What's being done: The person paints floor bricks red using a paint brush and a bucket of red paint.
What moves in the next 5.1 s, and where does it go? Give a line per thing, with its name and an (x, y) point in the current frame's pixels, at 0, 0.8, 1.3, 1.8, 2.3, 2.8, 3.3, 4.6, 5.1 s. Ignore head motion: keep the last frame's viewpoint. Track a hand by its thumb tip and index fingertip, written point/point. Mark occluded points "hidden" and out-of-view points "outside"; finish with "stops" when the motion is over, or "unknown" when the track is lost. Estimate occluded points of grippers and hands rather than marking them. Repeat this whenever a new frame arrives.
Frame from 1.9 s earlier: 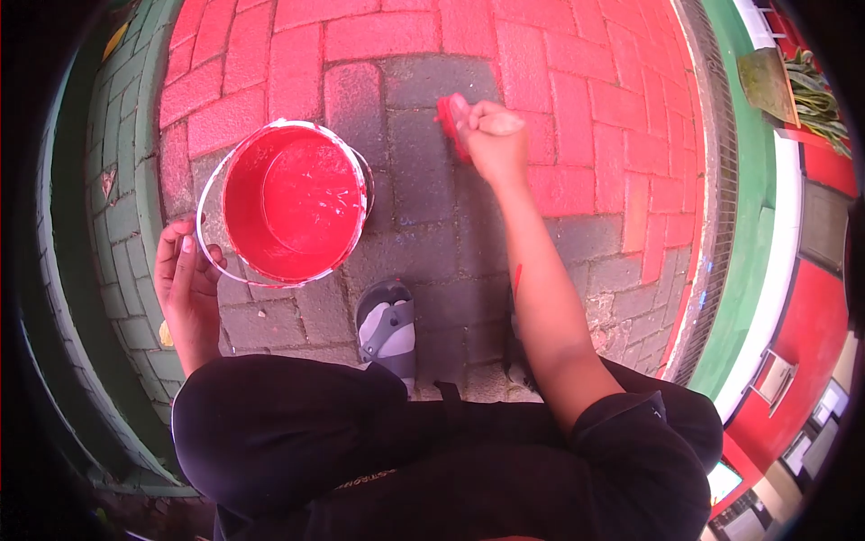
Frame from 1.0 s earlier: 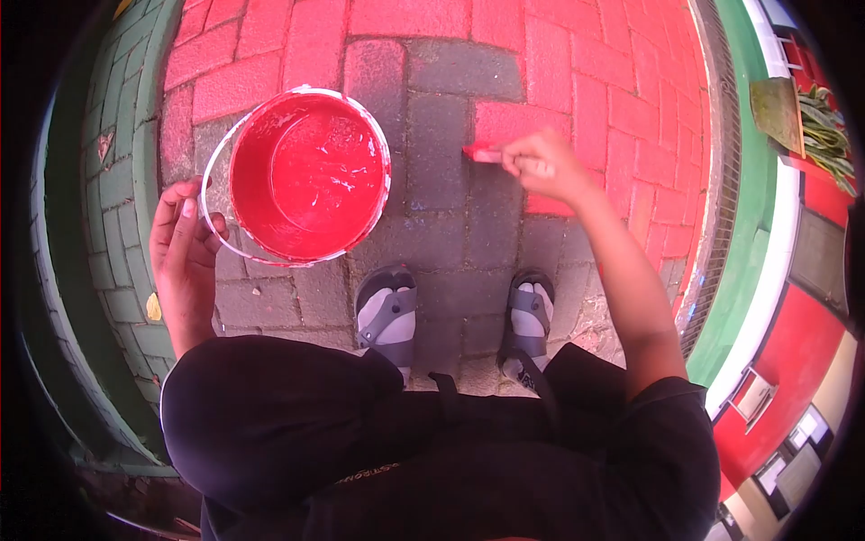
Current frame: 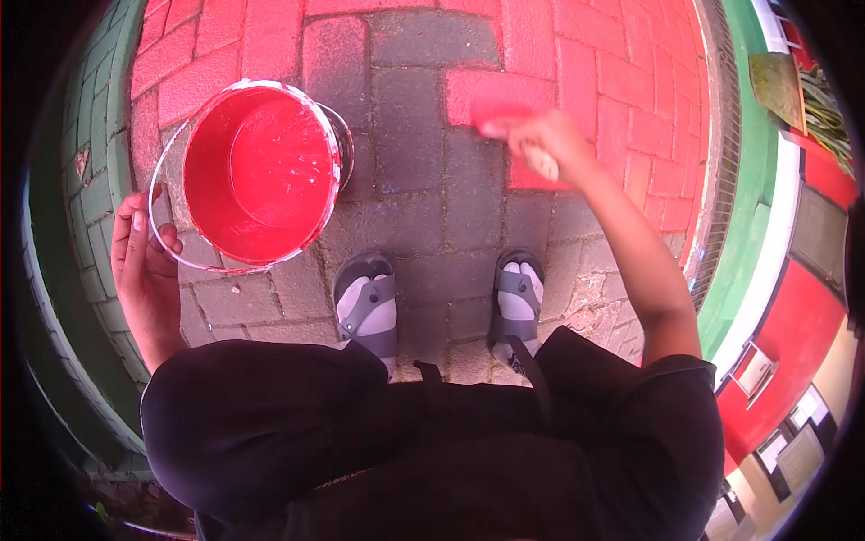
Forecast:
red paint bucket: (264, 173) (267, 173) (267, 170) (267, 174) (255, 182) (206, 214) (207, 214) (259, 173) (258, 173)
paint brush with wooden handle: (515, 138) (561, 100) (558, 120) (511, 106) (530, 111) (234, 181) (191, 171) (525, 108) (505, 97)
right hand: (530, 132)/(534, 138) (570, 107)/(584, 113) (556, 127)/(571, 134) (516, 106)/(529, 117) (541, 107)/(554, 118) (228, 191)/(246, 189) (190, 192)/(194, 189) (545, 112)/(562, 114) (517, 92)/(539, 96)

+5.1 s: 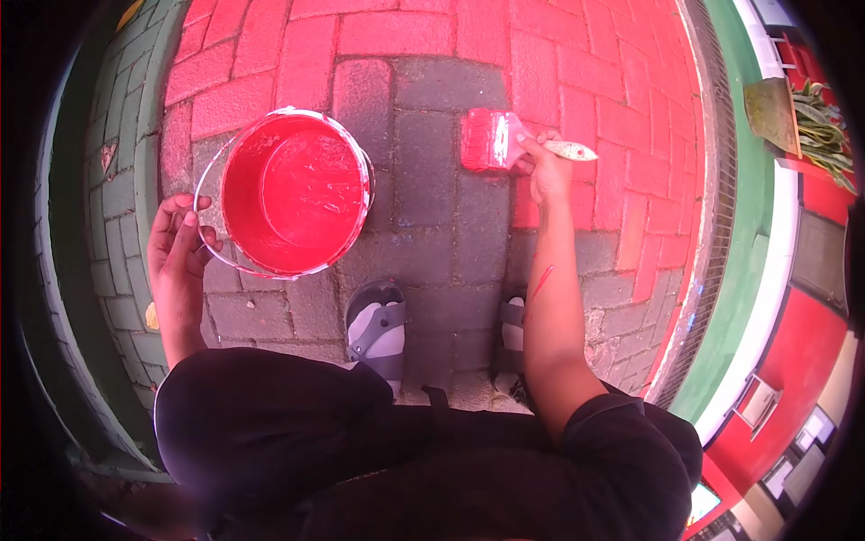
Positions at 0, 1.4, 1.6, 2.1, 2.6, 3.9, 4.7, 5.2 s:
paint brush with wooden handle: (512, 142) (488, 143) (493, 124) (589, 154) (612, 161) (516, 130) (534, 77) (467, 67)
right hand: (523, 137)/(543, 141) (506, 138)/(501, 130) (489, 124)/(493, 129) (580, 140)/(578, 146) (603, 146)/(605, 162) (525, 114)/(527, 126) (529, 60)/(534, 71) (471, 61)/(482, 65)

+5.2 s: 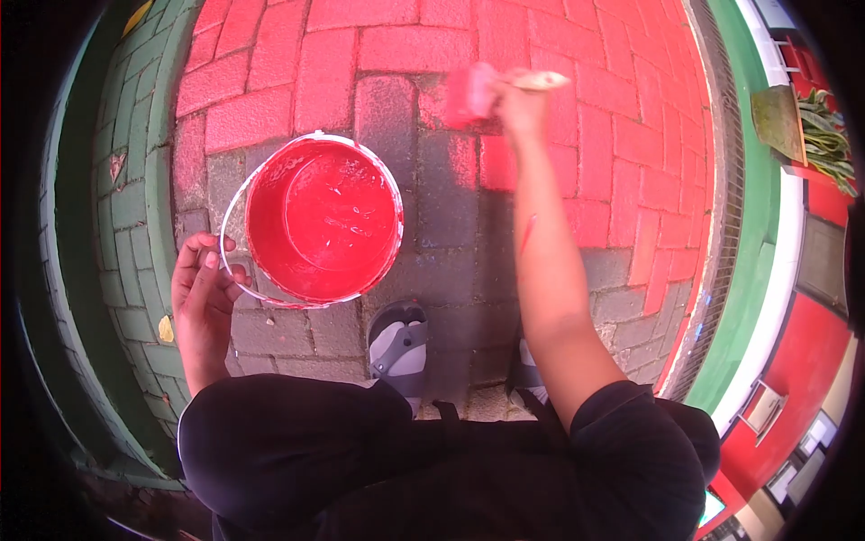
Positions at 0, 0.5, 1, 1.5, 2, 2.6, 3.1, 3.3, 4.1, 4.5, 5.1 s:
paint brush with wooden handle: (492, 89) (433, 128) (509, 98) (502, 52) (537, 84) (497, 112) (526, 163) (470, 152) (539, 109) (492, 130) (562, 137)
right hand: (496, 83)/(507, 87) (441, 131)/(441, 133) (508, 101)/(517, 109) (507, 63)/(503, 65) (534, 86)/(541, 91) (496, 111)/(512, 114) (525, 163)/(524, 159) (476, 148)/(477, 153) (546, 90)/(550, 103) (496, 131)/(491, 130) (560, 111)/(564, 124)

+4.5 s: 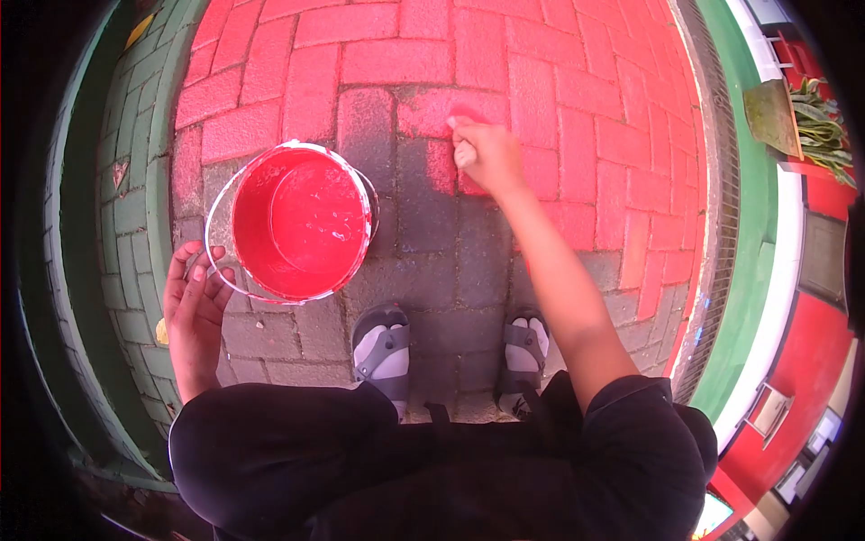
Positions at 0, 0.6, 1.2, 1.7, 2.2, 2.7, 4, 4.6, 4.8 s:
paint brush with wooden handle: (464, 134) (536, 138) (470, 134) (505, 102) (500, 103) (497, 117) (433, 107) (394, 118) (447, 114)
right hand: (467, 135)/(462, 134) (534, 113)/(539, 126) (474, 129)/(469, 130) (506, 99)/(508, 106) (512, 86)/(520, 88) (498, 100)/(510, 99) (439, 99)/(437, 99) (405, 118)/(410, 119) (448, 110)/(456, 106)

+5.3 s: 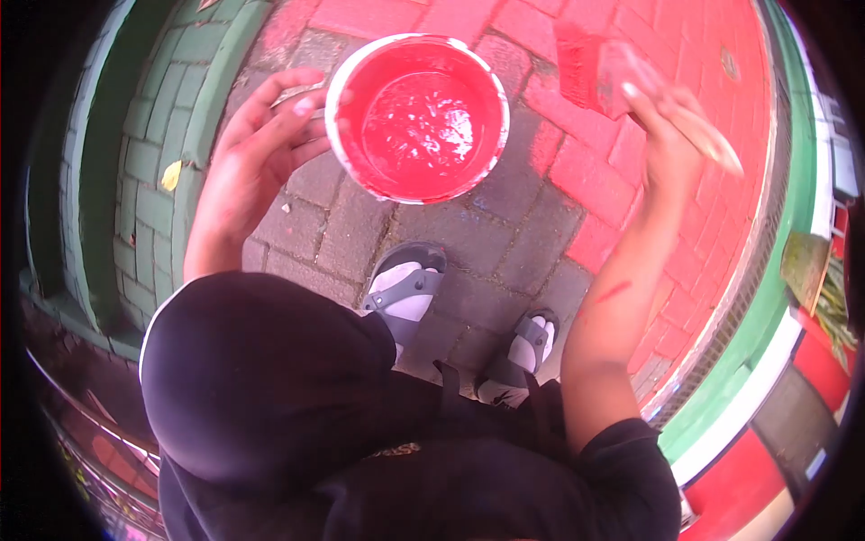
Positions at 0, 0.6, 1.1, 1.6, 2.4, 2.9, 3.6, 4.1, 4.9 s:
red paint bucket: (420, 119) (392, 120) (427, 110) (430, 109) stops
paint brush with wooden handle: (635, 89) (460, 111) (572, 122) (621, 118) (618, 97) (599, 95) (591, 76) (588, 95) (631, 114)
left hand: (303, 96)/(321, 78) (289, 88)/(312, 67) (298, 80)/(315, 63) (300, 79)/(313, 64) (307, 74)/(318, 61) (315, 77)/(327, 64) (316, 84)/(333, 68) stops
right hand: (618, 92)/(632, 101) (444, 129)/(459, 133) (594, 134)/(610, 144) (620, 110)/(631, 119) (619, 84)/(622, 92) (605, 83)/(607, 87) (593, 71)/(596, 76) (591, 75)/(593, 90) (629, 100)/(621, 103)

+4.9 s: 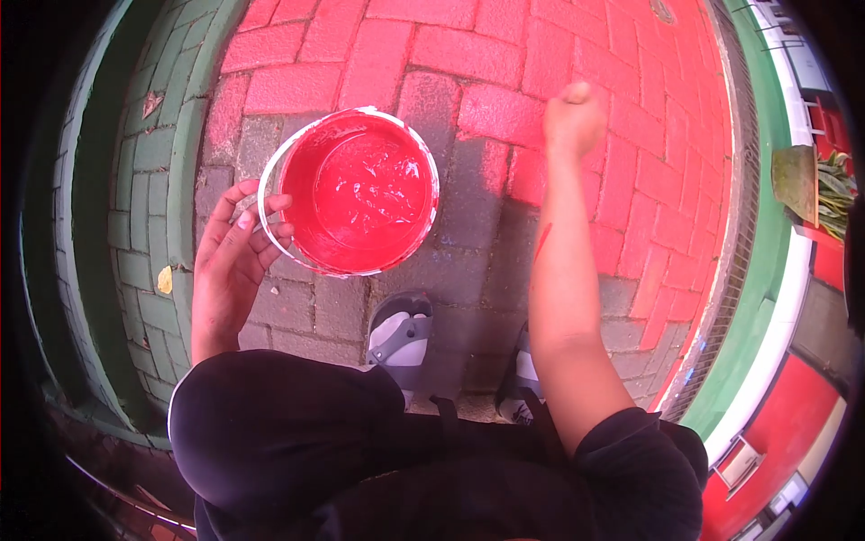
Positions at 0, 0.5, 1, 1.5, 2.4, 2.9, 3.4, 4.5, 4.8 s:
red paint bucket: (357, 192) (361, 193) (367, 198) (375, 196) (358, 194) (354, 193) hidden (360, 193) (363, 198)
paint brush with wooden handle: (565, 108) (589, 130) (552, 122) (525, 100) (521, 96) (508, 89) (489, 64) (533, 125) (478, 230)
left hand: (245, 212)/(258, 181) (246, 211)/(259, 179) (251, 222)/(265, 185) (257, 225)/(268, 185) (250, 215)/(264, 184) (243, 210)/(259, 181) unknown
right hand: (558, 95)/(553, 100) (584, 113)/(583, 124) (552, 112)/(558, 118) (531, 94)/(536, 98) (523, 77)/(528, 81) (519, 67)/(517, 74) (491, 70)/(503, 73) (529, 134)/(531, 140) (490, 233)/(496, 230)

